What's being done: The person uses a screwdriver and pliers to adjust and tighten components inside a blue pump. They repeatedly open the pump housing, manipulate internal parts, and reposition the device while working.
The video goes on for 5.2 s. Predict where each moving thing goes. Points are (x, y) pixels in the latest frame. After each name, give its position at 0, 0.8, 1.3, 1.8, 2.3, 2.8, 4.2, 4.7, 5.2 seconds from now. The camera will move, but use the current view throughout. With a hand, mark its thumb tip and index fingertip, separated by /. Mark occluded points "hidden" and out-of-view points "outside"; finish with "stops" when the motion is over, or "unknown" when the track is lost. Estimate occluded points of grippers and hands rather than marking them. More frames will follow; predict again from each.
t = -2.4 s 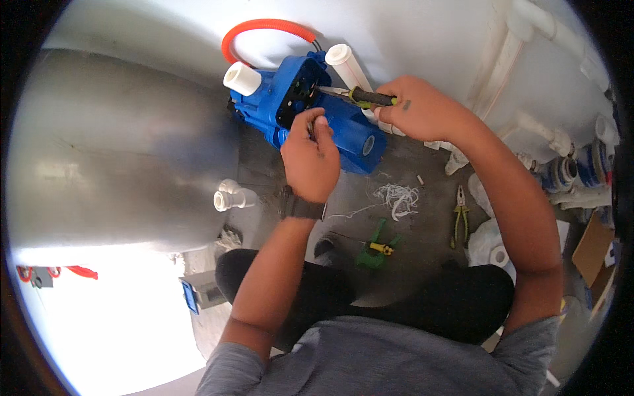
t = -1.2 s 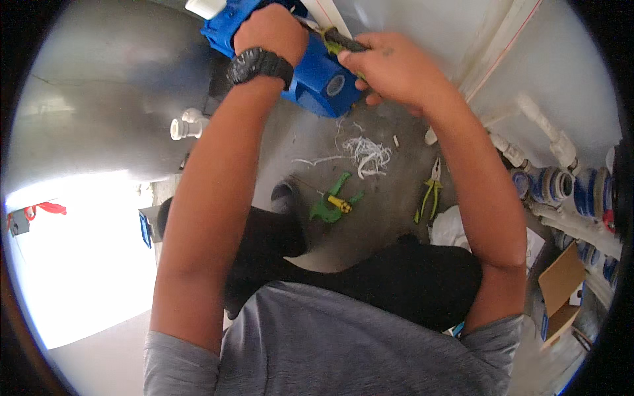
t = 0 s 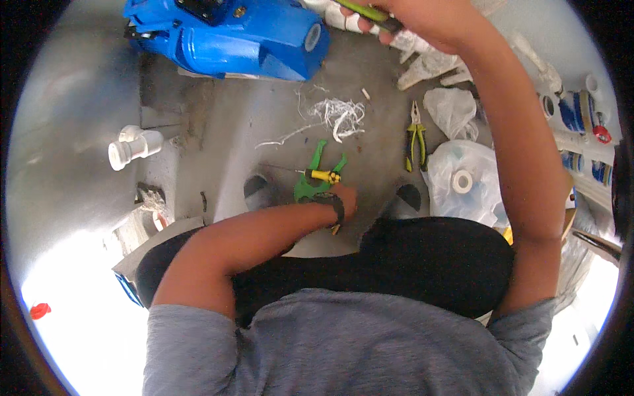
green and black needle-nose pliers: (365, 12) outside outside outside (392, 192) (358, 193) stops
green and black combination pliers: (415, 134) (415, 134) (415, 134) (415, 134) (415, 134) (424, 115) hidden hidden hidden
left hand: (354, 211)/(345, 204) outside outside outside outside outside outside outside outside
right hand: outside/(351, 15) (333, 17)/(346, 33) (333, 14)/(350, 36) (379, 92)/(389, 114) (366, 213)/(378, 210) (408, 152)/(424, 147) (277, 76)/(302, 53) (261, 79)/(285, 57) (291, 47)/(253, 70)

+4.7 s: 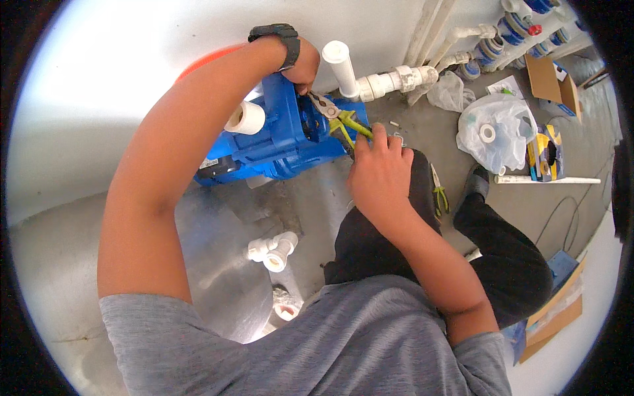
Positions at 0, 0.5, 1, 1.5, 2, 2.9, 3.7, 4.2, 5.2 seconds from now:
green and black combination pliers: (340, 120) (348, 133) (367, 139) (352, 134) (349, 129) (375, 140) (352, 127) (352, 125) (371, 141)
right hand: (361, 160)/(364, 140) (377, 136)/(370, 158) (376, 173)/(378, 145) (363, 169)/(367, 136) (358, 167)/(363, 138) (377, 185)/(367, 176) (360, 170)/(362, 139) (358, 169)/(361, 139) (373, 182)/(370, 178)

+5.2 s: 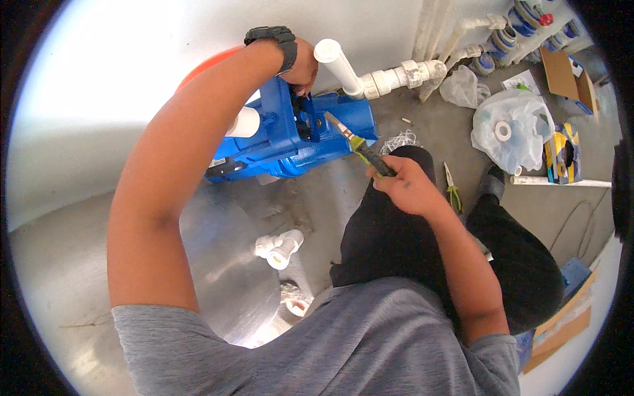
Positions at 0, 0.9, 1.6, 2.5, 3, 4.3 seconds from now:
green and black needle-nose pliers: (452, 188) (452, 188) (450, 186) (371, 96) (356, 91) (344, 97)
green and black combination pliers: (357, 145) (471, 153) stops
left hand: (301, 87)/(302, 92) (286, 84)/(293, 94) (284, 87)/(289, 89) (289, 82)/(292, 88) (285, 82)/(286, 87) (262, 56)/(242, 70)
right hand: (377, 183)/(376, 178) (466, 170)/(478, 167) (444, 193)/(449, 188) (383, 105)/(385, 99) (368, 101)/(365, 96) (355, 112)/(352, 109)

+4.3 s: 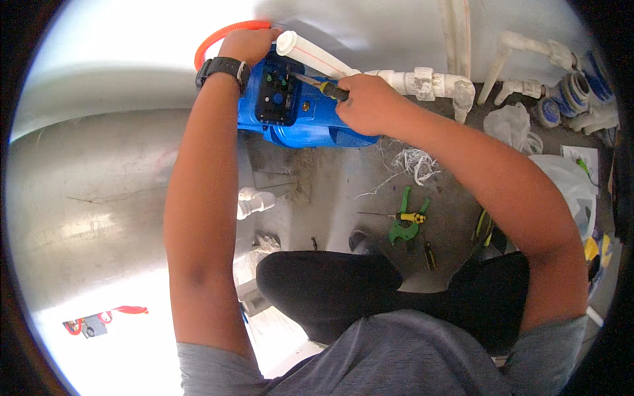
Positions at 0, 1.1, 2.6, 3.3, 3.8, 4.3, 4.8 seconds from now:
left hand: (277, 32)/(263, 40) (280, 42)/(274, 40) (273, 36)/(273, 33) (274, 47)/(280, 45) stops
right hand: (338, 106)/(345, 103) (344, 108)/(345, 87) (332, 112)/(342, 91) (329, 116)/(337, 110) (332, 116)/(339, 107) (332, 117)/(337, 107) (332, 125)/(336, 108)

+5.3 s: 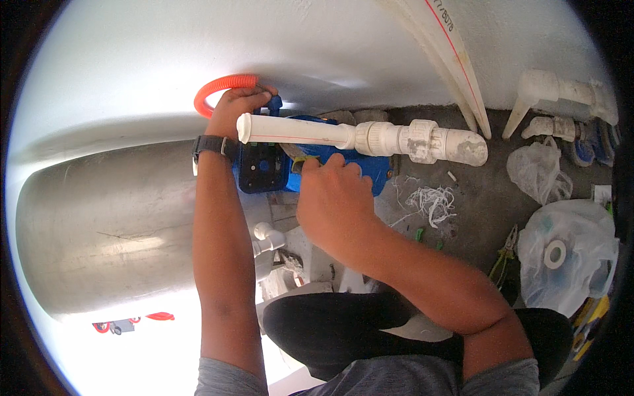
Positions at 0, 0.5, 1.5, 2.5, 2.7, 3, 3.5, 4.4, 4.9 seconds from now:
green and black needle-nose pliers: (299, 158) (301, 156) (325, 142) stops
left hand: (267, 98)/(273, 94) (272, 95)/(272, 92) (279, 153)/(274, 149) (278, 142)/(277, 138) stops
right hand: (315, 192)/(322, 172) (321, 182)/(328, 164) (341, 162)/(348, 147) (340, 161)/(351, 156) (340, 162)/(347, 150) (339, 164)/(345, 150) (336, 164)/(350, 152) (337, 162)/(347, 146) (338, 161)/(345, 144)

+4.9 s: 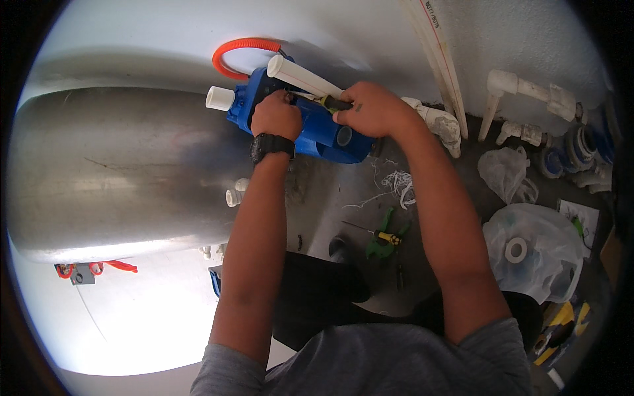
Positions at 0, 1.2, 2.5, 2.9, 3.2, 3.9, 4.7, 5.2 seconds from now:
green and black needle-nose pliers: (328, 102) (317, 106) (310, 109) (309, 109) (310, 109) stops
left hand: (288, 101)/(288, 96) (285, 52)/(286, 52) stops
right hand: (337, 119)/(344, 109) (325, 126)/(336, 123) (319, 129)/(329, 129) (317, 131)/(326, 133) (317, 131)/(326, 131) (321, 127)/(328, 124) (323, 120)/(331, 121) (319, 127)/(329, 123)

